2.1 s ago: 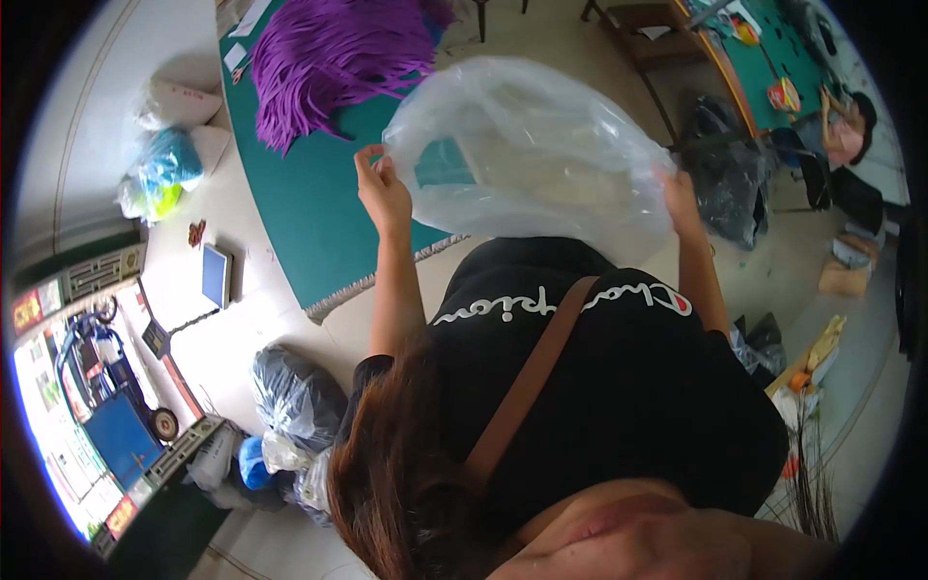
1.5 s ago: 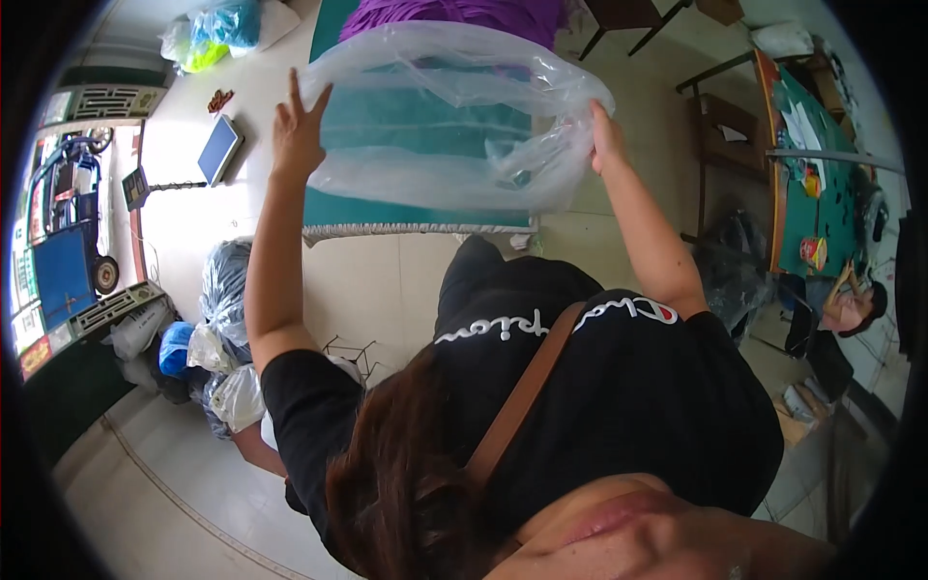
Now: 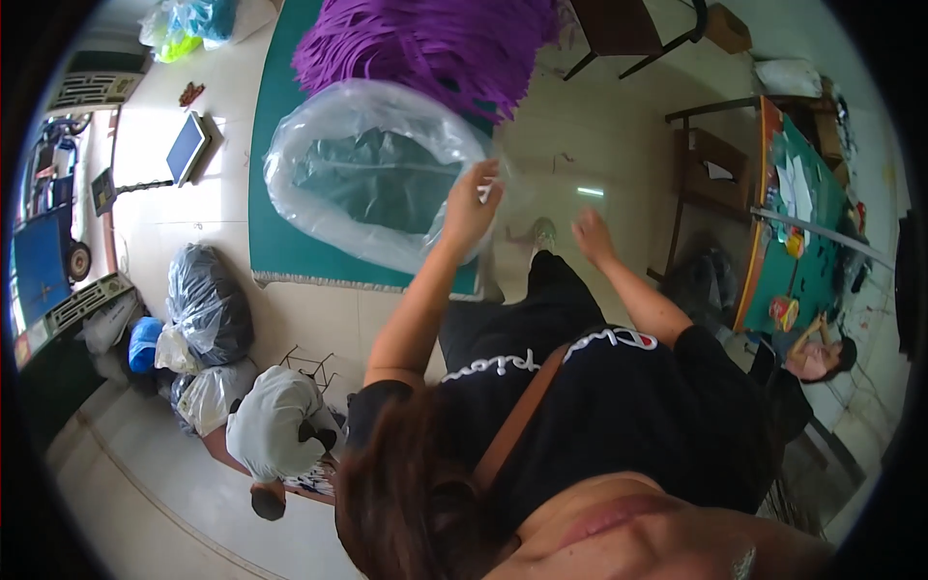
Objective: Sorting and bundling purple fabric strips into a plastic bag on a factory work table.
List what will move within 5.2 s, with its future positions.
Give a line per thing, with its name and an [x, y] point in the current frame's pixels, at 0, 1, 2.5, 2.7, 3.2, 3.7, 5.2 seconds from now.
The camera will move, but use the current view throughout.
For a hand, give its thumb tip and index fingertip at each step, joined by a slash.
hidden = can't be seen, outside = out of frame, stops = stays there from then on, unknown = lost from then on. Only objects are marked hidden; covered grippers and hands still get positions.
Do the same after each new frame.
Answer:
clear plastic bag: [377, 174] [368, 191] stops
left hand: [500, 190]/[496, 167] [459, 113]/[427, 113] [492, 57]/[457, 84] [493, 54]/[458, 79] [491, 54]/[459, 79] outside outside
right hand: [574, 223]/[583, 208] [633, 156]/[630, 161] outside outside outside outside outside/[312, 0]

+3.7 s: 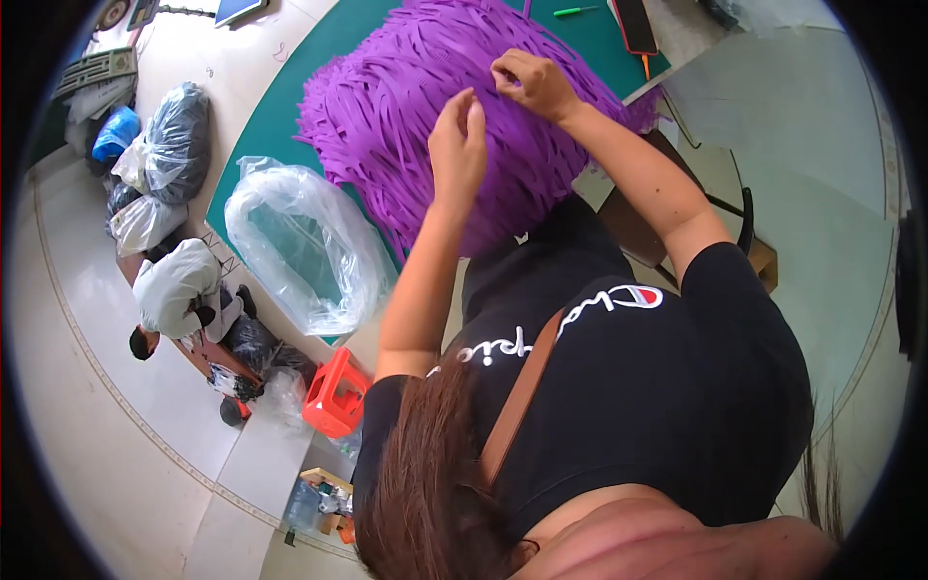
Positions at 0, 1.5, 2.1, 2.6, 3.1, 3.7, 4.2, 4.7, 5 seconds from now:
single purple fabric strip: [490, 80] [465, 70] [473, 63] [470, 65] [473, 68] [473, 67] [478, 65] [468, 58] [457, 28]
pink-handled scissors: hidden hidden hidden [515, 38] [538, 45] [536, 45] [537, 48] [530, 2] [534, 26]
left hand: [475, 104]/[472, 94] [498, 99]/[497, 98] [501, 96]/[500, 92] [494, 92]/[497, 91] [496, 92]/[499, 90] [497, 90]/[501, 88] [497, 93]/[504, 90] [489, 91]/[484, 84] [511, 94]/[496, 76]
right hand: [498, 74]/[498, 69] outside outside [544, 47]/[518, 36] [568, 58]/[540, 46] [566, 58]/[540, 47] [565, 59]/[538, 49] [537, 14]/[532, 9] [541, 32]/[545, 31]

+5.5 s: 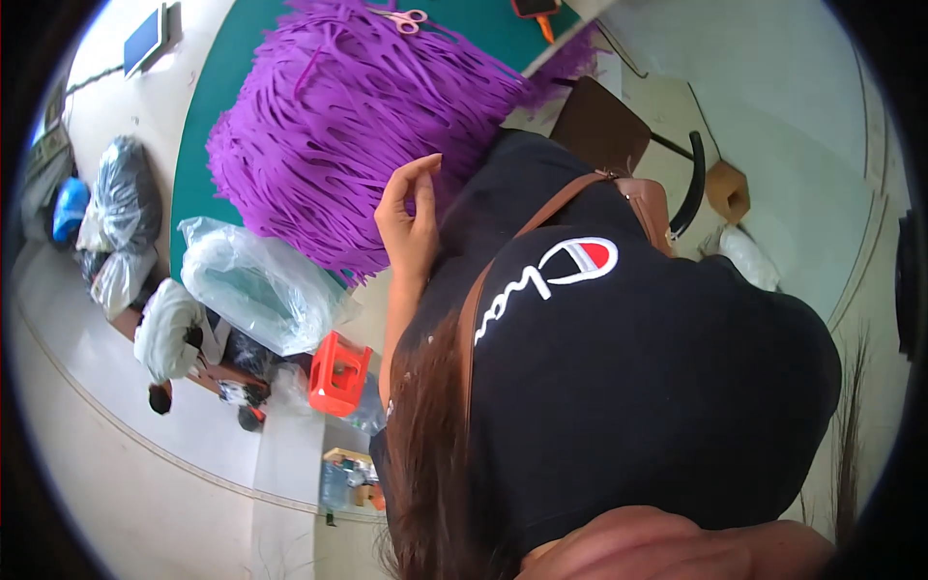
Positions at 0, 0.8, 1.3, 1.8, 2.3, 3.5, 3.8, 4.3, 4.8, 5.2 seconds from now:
black box with green label: hidden hidden [579, 252] [567, 229] [641, 233] [640, 214] [644, 204] [670, 203] [710, 119] outside
flat black power bank: hidden hidden hidden hidden hidden hidden hidden [618, 211] [654, 154] [508, 34]
left hand: [424, 176]/[432, 163] [527, 281]/[538, 285] [528, 296]/[541, 299] [530, 292]/[544, 295] [554, 222]/[536, 241] [611, 208]/[612, 200] [563, 170]/[573, 160] [594, 204]/[615, 194] [619, 154]/[642, 125] [505, 38]/[488, 14]
right hand: [657, 211]/[645, 206] [569, 143]/[556, 157] [575, 235]/[580, 207] [572, 218]/[570, 182] [646, 234]/[645, 187] [636, 239]/[641, 202] [638, 229]/[643, 190] [668, 224]/[672, 184] [715, 125]/[702, 93] outside

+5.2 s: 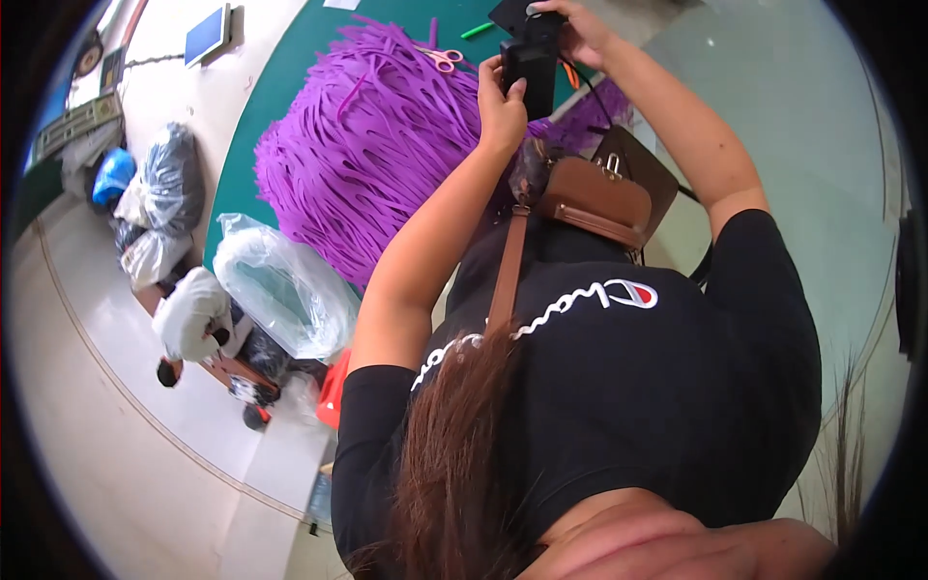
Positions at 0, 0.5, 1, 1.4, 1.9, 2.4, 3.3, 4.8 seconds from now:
black box with green label: [525, 17] [487, 24] [473, 26] [478, 32] [485, 36] [494, 25] stops
flat black power bank: [529, 78] [510, 60] [500, 74] [493, 75] [482, 77] stops
left hand: [527, 82]/[512, 59] [510, 71]/[490, 64] [495, 78]/[478, 67] [490, 79]/[471, 71] [489, 98]/[474, 82] [456, 183]/[459, 163] [451, 235]/[460, 207] [301, 165]/[305, 164]
right hand: [537, 7]/[527, 10] [485, 19]/[496, 24] [479, 21]/[488, 24] [489, 23]/[494, 28] [508, 36]/[515, 26] [635, 146]/[636, 157] [408, 60]/[400, 68] [303, 147]/[320, 132]

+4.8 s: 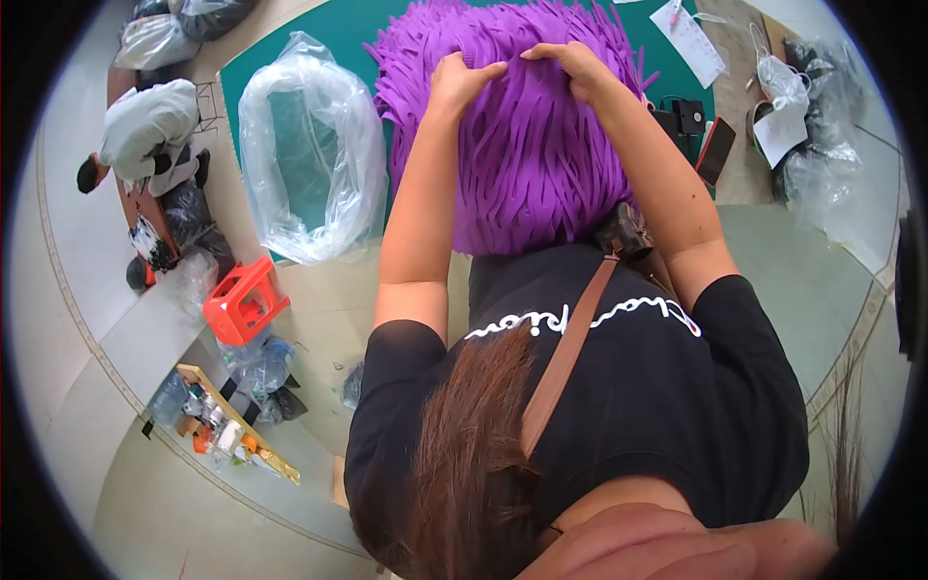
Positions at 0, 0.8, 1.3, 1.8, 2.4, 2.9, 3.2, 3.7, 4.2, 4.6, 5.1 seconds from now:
bundle of purple fabric strips: [515, 123] [526, 123] [523, 111] [518, 115] [524, 109] [526, 113] [526, 112] [525, 107] [537, 106] [544, 106] [538, 90]
left hand: [507, 64]/[485, 62] [532, 72]/[480, 67] [532, 77]/[530, 63] [521, 54]/[523, 57] [531, 50]/[529, 62] [548, 70]/[546, 44] [522, 75]/[528, 66] [535, 71]/[532, 71] [535, 71]/[536, 71] [540, 75]/[541, 71] [563, 44]/[550, 45]
right hand: [527, 54]/[528, 54] [534, 73]/[569, 66] [537, 72]/[556, 55] [542, 67]/[558, 37] [548, 55]/[575, 65] [529, 72]/[550, 65] [521, 62]/[529, 55] [572, 47]/[568, 67] [565, 57]/[556, 65] [564, 54]/[545, 57] [536, 111]/[531, 51]

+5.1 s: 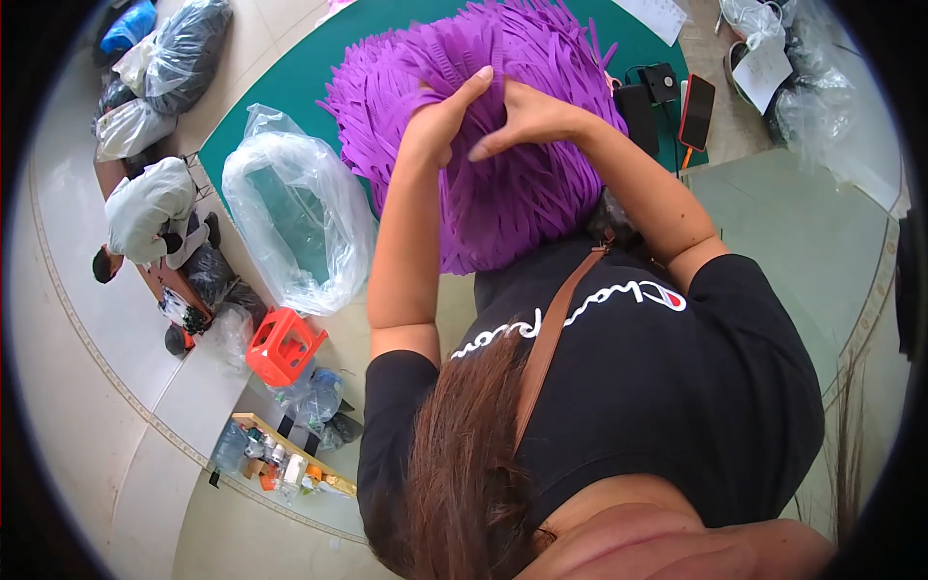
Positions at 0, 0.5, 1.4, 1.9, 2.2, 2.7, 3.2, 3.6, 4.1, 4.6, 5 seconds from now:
bundle of purple fabric strips: [476, 123] [530, 96] [526, 149] [528, 125] [525, 120] [519, 120] [519, 102] [534, 150] [525, 147] [555, 182] [561, 245]
left hand: [484, 70]/[479, 66] [542, 103]/[469, 52] [406, 87]/[403, 79] [481, 74]/[514, 80] [485, 77]/[498, 74] [466, 68]/[502, 77] [554, 93]/[489, 76] [553, 87]/[470, 43] [477, 56]/[491, 50] [544, 136]/[556, 119] [544, 130]/[552, 104]
right hand: [477, 149]/[459, 82] [452, 106]/[443, 75] [534, 93]/[512, 92] [523, 101]/[510, 81] [511, 105]/[507, 67] [487, 106]/[488, 65] [528, 89]/[513, 94] [517, 86]/[494, 84] [521, 89]/[501, 93] [569, 145]/[548, 141] [599, 230]/[571, 207]

